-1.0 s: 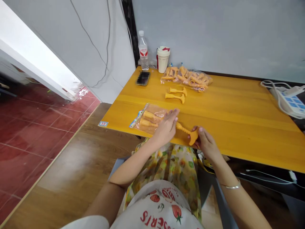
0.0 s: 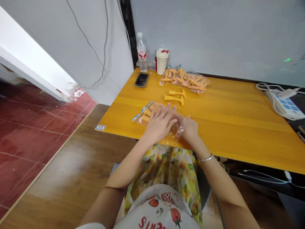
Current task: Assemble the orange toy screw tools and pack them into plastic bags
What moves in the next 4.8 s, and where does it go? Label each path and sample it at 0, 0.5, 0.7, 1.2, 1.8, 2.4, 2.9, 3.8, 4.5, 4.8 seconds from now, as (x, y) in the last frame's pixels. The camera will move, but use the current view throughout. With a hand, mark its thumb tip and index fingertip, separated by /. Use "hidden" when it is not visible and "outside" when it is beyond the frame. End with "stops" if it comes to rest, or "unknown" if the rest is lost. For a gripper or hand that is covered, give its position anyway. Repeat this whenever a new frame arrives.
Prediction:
clear plastic bag with colorful header: (157, 119) (164, 120) (163, 121) (154, 116) (155, 117) (154, 116) (156, 118) (161, 123) (163, 123) (158, 122)
orange sheathed corkscrew: (174, 99) (173, 98) (171, 100) (194, 109) (195, 110) (205, 121) (184, 123) hidden hidden hidden
orange sheathed corkscrew: (178, 94) (178, 94) (178, 94) (178, 94) (178, 94) (178, 94) (178, 94) (178, 94) (204, 104) (205, 123)
left hand: (174, 120)/(175, 108) (163, 117)/(162, 108) (161, 117)/(159, 108) (185, 117)/(183, 105) (187, 116)/(184, 114) (174, 121)/(173, 114) (181, 120)/(182, 109) (167, 118)/(167, 111) (169, 118)/(166, 109) (188, 131)/(179, 117)

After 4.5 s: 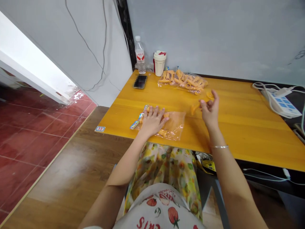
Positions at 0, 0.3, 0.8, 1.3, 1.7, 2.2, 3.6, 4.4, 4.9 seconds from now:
clear plastic bag with colorful header: (161, 123) (157, 123) (156, 123) (156, 124) (162, 127) (171, 118) (174, 120) (180, 118) (211, 107)
orange sheathed corkscrew: (201, 104) (202, 123) (189, 124) hidden hidden hidden hidden hidden hidden
left hand: (168, 119)/(165, 110) (186, 131)/(177, 117) (181, 123)/(185, 121) (181, 129)/(181, 124) (171, 135)/(171, 121) unknown
right hand: (200, 101)/(208, 92) (212, 121)/(214, 119) (187, 124)/(191, 123) (171, 126)/(173, 120) (179, 115)/(175, 119) (166, 112)/(162, 112) (183, 128)/(186, 132) (185, 134)/(187, 118) (219, 97)/(218, 99)

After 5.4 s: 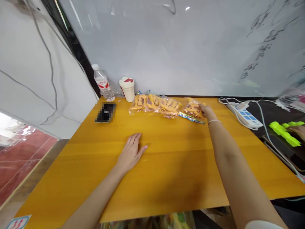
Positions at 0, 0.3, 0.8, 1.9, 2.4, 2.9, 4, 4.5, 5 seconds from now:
clear plastic bag with colorful header: (169, 106) (169, 106) (167, 111) (146, 136) (149, 136) (151, 131) (206, 100) (189, 110) (184, 110)
left hand: (146, 146)/(142, 134) (145, 145)/(142, 134) (142, 139)/(139, 132) (123, 130)/(122, 135) (122, 132)/(117, 134) (119, 133)/(115, 133) (122, 133)/(118, 133) (123, 133)/(120, 132) (127, 134)/(126, 133)
right hand: (198, 105)/(198, 109) (198, 98)/(206, 97) (161, 118)/(163, 111) (162, 130)/(164, 134) unknown

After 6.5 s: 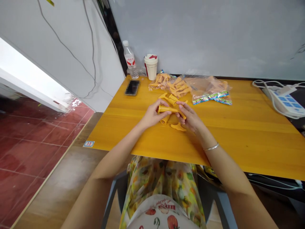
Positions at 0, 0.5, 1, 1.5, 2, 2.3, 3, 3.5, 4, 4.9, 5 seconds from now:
orange T-handle corkscrew: (180, 113) (198, 117) stops
orange T-handle corkscrew: hidden (170, 114) (170, 114) (170, 114) (162, 161) (192, 132) (196, 123) stops
orange T-handle corkscrew: (179, 127) (179, 127) (179, 127) (181, 116) (178, 119) (178, 119) (182, 110) (176, 145) (192, 139) (193, 125) (193, 125)
orange corkscrew sheath: (163, 109) (134, 103) (141, 108) (148, 114) stops
orange corkscrew sheath: (165, 119) (165, 119) (165, 119) (157, 138) (150, 154) (144, 124) (143, 118) stops
orange corkscrew sheath: (182, 114) (182, 114) (182, 114) (179, 109) (191, 116) (191, 116) (189, 105) (160, 143) (133, 129) (140, 125) (141, 124)
orange corkscrew sheath: (172, 102) (172, 102) (172, 102) (172, 102) (172, 102) (172, 102) (172, 102) (172, 102) (172, 102) (164, 124) (163, 128)
left hand: (171, 112)/(168, 107) (144, 100)/(141, 104) (155, 113)/(152, 109) (166, 121)/(169, 116) (159, 143)/(155, 148) (145, 124)/(143, 125) (181, 113)/(186, 104) (165, 144)/(164, 135) (139, 125)/(137, 130) (173, 102)/(176, 102) (169, 103)/(173, 101)
right hand: (180, 105)/(177, 104) (196, 121)/(193, 124) (203, 123)/(196, 123) (183, 112)/(181, 108) (174, 173)/(174, 175) (200, 140)/(195, 142) (199, 131)/(195, 128) (174, 133)/(175, 137) (194, 150)/(193, 148) (193, 133)/(190, 127) (194, 132)/(192, 125)

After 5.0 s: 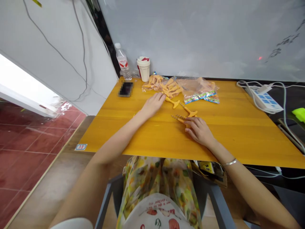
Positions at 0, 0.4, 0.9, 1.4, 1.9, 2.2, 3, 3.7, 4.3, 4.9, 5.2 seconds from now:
orange T-handle corkscrew: (158, 101) (168, 143) (173, 128) (174, 123) (174, 125) (174, 127) (174, 127) (172, 122) (168, 113) stops
orange T-handle corkscrew: (175, 104) (175, 104) (175, 104) (175, 103) (178, 128) (157, 181) (166, 133) (169, 134) (166, 133) (166, 128) (167, 125)
orange corkscrew sheath: (141, 114) (141, 114) (141, 114) (141, 114) (141, 114) (141, 114) (141, 114) (146, 109) (155, 103) (157, 101) (158, 100)
orange corkscrew sheath: (155, 127) (149, 144) (135, 133) (135, 130) (135, 127) stops
orange corkscrew sheath: (168, 99) (168, 99) (168, 99) (162, 113) (151, 142) (136, 179) (128, 136) (135, 123) stops
left hand: (161, 103)/(165, 100) (152, 145)/(153, 141) (137, 133)/(137, 131) (165, 104)/(168, 103) (167, 124)/(170, 120) (149, 169)/(149, 173) (135, 133)/(136, 128) (146, 131)/(148, 112) (142, 128)/(144, 108) (158, 104)/(166, 104) (155, 102)/(158, 100)
right hand: (186, 129)/(183, 123) (165, 136)/(161, 138) (175, 134)/(170, 135) (171, 134)/(170, 128) (183, 120)/(179, 115) (162, 189)/(160, 184) (166, 138)/(161, 138) (168, 125)/(171, 113) (167, 130)/(164, 118) (167, 129)/(166, 124) (168, 126)/(169, 123)

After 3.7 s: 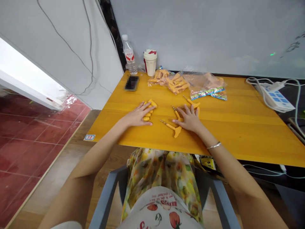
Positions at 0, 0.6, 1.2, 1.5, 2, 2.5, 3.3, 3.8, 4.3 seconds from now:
orange T-handle corkscrew: (179, 117) (177, 107) (177, 105) (177, 105) (177, 105) (177, 105) hidden hidden hidden
orange T-handle corkscrew: (175, 130) (172, 128) (172, 123) (173, 120) (176, 117) (171, 120) (177, 106) (176, 107) (175, 109)
orange corkscrew sheath: (153, 103) (162, 98) (164, 96) (164, 96) (137, 89) (148, 97) (155, 102) (156, 102) (159, 108)
left hand: (152, 125)/(154, 107) (149, 122)/(151, 103) (165, 100)/(172, 100) (162, 97)/(164, 95) (142, 90)/(138, 86) (151, 99)/(151, 94) (159, 104)/(159, 100) (160, 105)/(158, 100) (165, 111)/(163, 106)
right hand: (174, 121)/(177, 108) (173, 125)/(171, 113) (173, 124)/(172, 120) (174, 121)/(175, 118) (189, 104)/(188, 101) (177, 114)/(170, 111) (180, 105)/(177, 101) (179, 105)/(176, 103) (175, 109)/(171, 105)

